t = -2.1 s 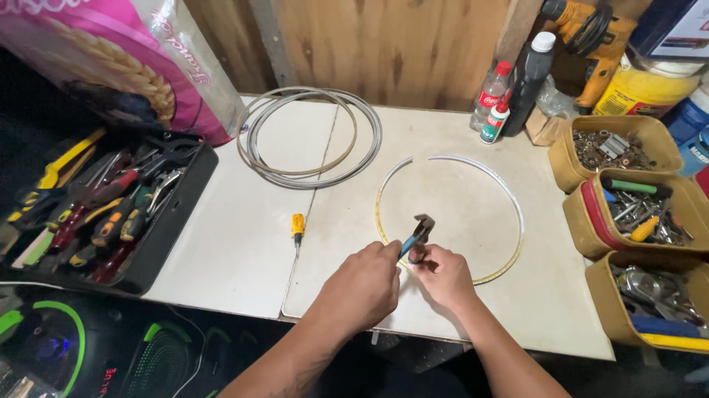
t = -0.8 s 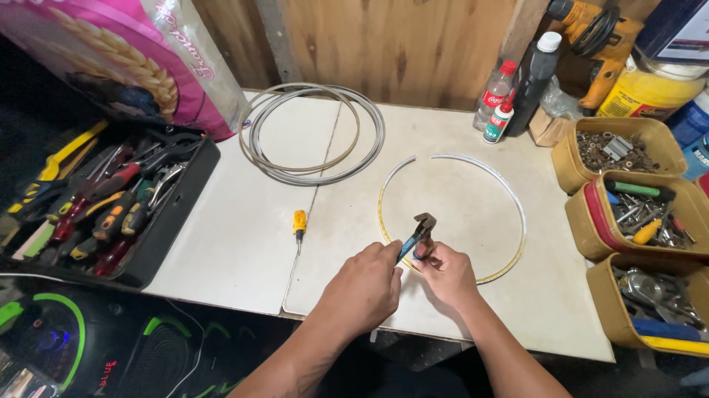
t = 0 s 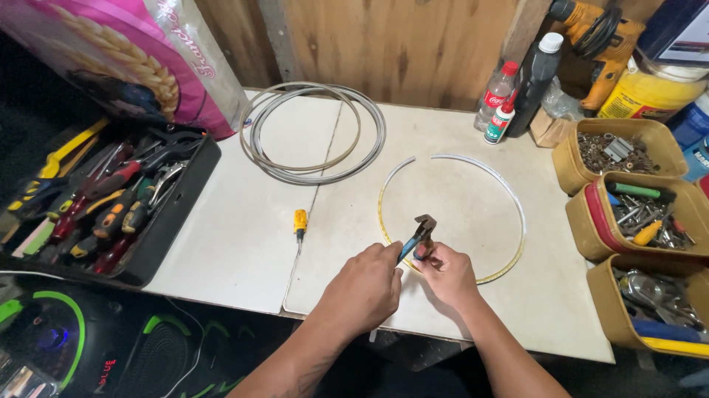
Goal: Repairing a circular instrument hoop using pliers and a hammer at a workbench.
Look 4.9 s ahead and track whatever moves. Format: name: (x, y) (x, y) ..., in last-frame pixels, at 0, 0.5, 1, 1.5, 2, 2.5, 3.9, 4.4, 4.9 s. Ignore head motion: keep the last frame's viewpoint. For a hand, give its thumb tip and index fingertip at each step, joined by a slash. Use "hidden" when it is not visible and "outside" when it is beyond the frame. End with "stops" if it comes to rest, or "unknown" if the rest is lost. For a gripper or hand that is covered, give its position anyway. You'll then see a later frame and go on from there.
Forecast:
claw hammer with blue handle: (408, 247) (410, 241) (392, 236) (390, 245) (395, 247) (385, 275) stops
screwdriver with dark red handle: (423, 252) (423, 249) (425, 249) (425, 251) (434, 243) (441, 257) stops
left hand: (398, 274)/(399, 259) (390, 273)/(403, 245) (388, 260)/(387, 231) (386, 268)/(384, 241) (391, 272)/(388, 245) (382, 297)/(378, 270) stops
right hand: (414, 262)/(418, 259) (416, 262)/(418, 257) (416, 263)/(420, 257) (417, 263)/(420, 260) (422, 257)/(425, 253) (432, 268)/(435, 267) (435, 267)/(433, 266) stops

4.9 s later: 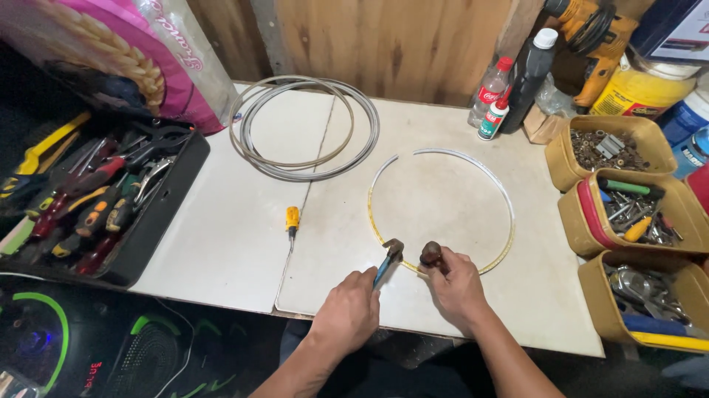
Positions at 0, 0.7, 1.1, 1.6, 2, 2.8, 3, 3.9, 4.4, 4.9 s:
claw hammer with blue handle: (380, 273) (418, 256) (403, 247) (327, 273) (328, 266) (329, 265) (329, 265) (338, 264) (331, 265) (362, 289)
screwdriver with dark red handle: (431, 256) (429, 259) (436, 256) (442, 260) (440, 258) (536, 269) (534, 289) (467, 291) (438, 288) (399, 309)
open silver and yellow hoop: (441, 214) (441, 214) (441, 214) (433, 217) (434, 215) (462, 225) (463, 225) (458, 223) (446, 227) (446, 228)
left hand: (377, 293)/(374, 268) (410, 285)/(411, 251) (400, 274)/(396, 240) (328, 286)/(324, 260) (339, 273)/(333, 267) (339, 272)/(331, 264) (340, 273)/(331, 264) (349, 271)/(341, 264) (351, 272)/(336, 267) (394, 313)/(366, 285)
right hand: (433, 267)/(426, 266) (423, 269)/(427, 269) (425, 266)/(432, 267) (431, 267)/(437, 263) (431, 269)/(435, 264) (544, 288)/(542, 275) (549, 294)/(548, 283) (456, 292)/(459, 294) (441, 274)/(448, 259) (404, 297)/(411, 292)

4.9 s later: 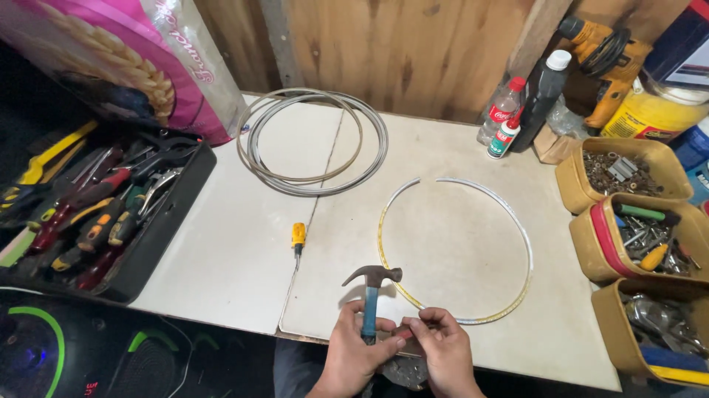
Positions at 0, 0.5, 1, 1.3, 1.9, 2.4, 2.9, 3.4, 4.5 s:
claw hammer with blue handle: (370, 313) (379, 296) (391, 257) (388, 263) (396, 272) stops
screwdriver with dark red handle: (407, 333) (406, 320) (458, 318) (487, 292) (482, 296) (481, 295) (479, 299) (483, 294) (489, 274)
open silver and yellow hoop: (454, 250) (454, 250) (454, 250) (451, 238) (447, 224) stops
left hand: (403, 340)/(374, 308) (408, 323)/(383, 287) (396, 265)/(392, 256) (396, 271)/(392, 261) (405, 277)/(406, 272) stops
right hand: (412, 321)/(419, 315) (406, 329)/(412, 310) (451, 326)/(455, 311) (478, 299)/(486, 286) (478, 306)/(481, 290) (473, 305)/(483, 289) (470, 308)/(478, 292) (474, 302)/(485, 287) (483, 281)/(485, 267)

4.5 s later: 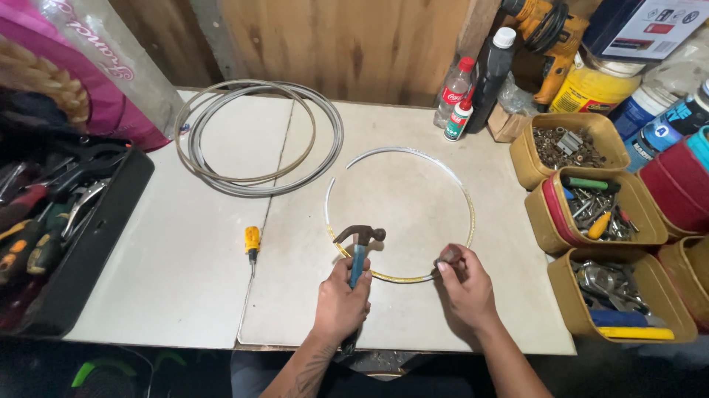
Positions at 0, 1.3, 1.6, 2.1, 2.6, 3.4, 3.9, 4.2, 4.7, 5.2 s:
claw hammer with blue handle: (357, 268) (358, 266) (358, 266) (358, 266) (373, 270) (391, 292) (391, 295) (402, 295) (397, 287) (372, 289)
screwdriver with dark red handle: (450, 258) (437, 255) (436, 256) (430, 256) (427, 258) (424, 261) (435, 256) (438, 254) (448, 248) (441, 252)
left hand: (367, 272)/(368, 267) (368, 271)/(368, 265) (368, 271)/(368, 266) (367, 271)/(369, 266) (376, 279)/(381, 266) (387, 316)/(388, 281) (384, 319)/(386, 285) (395, 316)/(397, 285) (394, 311)/(395, 276) (367, 312)/(369, 280)
right hand: (444, 265)/(446, 251) (432, 263)/(434, 249) (431, 265)/(434, 248) (424, 266)/(426, 263) (422, 270)/(423, 265) (418, 271)/(421, 263) (430, 264)/(429, 261) (432, 261)/(434, 258) (441, 256)/(441, 251) (434, 260)/(436, 257)

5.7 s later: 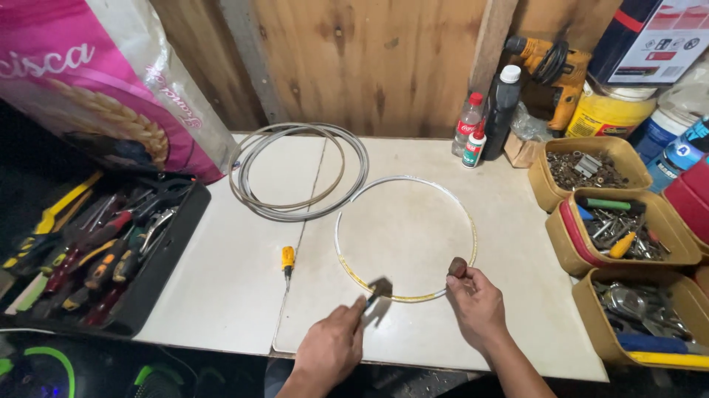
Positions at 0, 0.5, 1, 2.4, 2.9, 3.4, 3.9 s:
claw hammer with blue handle: (366, 305) (351, 294) (345, 294) (331, 279) (340, 294) (349, 297) (354, 297)
left hand: (361, 325)/(363, 298) (349, 313)/(349, 285) (338, 312)/(343, 289) (327, 296)/(329, 270) (333, 312)/(336, 287) (341, 316)/(345, 291) (349, 316)/(353, 288)

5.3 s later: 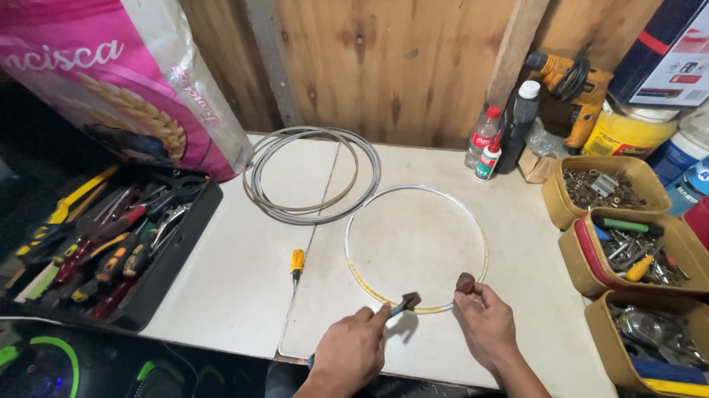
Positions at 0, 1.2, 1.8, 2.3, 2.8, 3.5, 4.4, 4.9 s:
claw hammer with blue handle: (390, 314) (415, 313) (351, 303) (327, 319) (324, 321) stops
screwdriver with dark red handle: (465, 285) (468, 284) (469, 282) (476, 280) (475, 282) (490, 297) stops
left hand: (382, 334)/(388, 305) (406, 333)/(412, 304) (344, 322)/(347, 296) (325, 327)/(329, 311) (341, 324)/(338, 304) (426, 318)/(425, 313) stops
right hand: (459, 295)/(463, 294) (461, 293)/(462, 293) (461, 292)/(466, 288) (467, 289)/(476, 284) (467, 291)/(474, 287) (480, 304)/(486, 291) (473, 305)/(481, 290) (476, 303)/(487, 286)

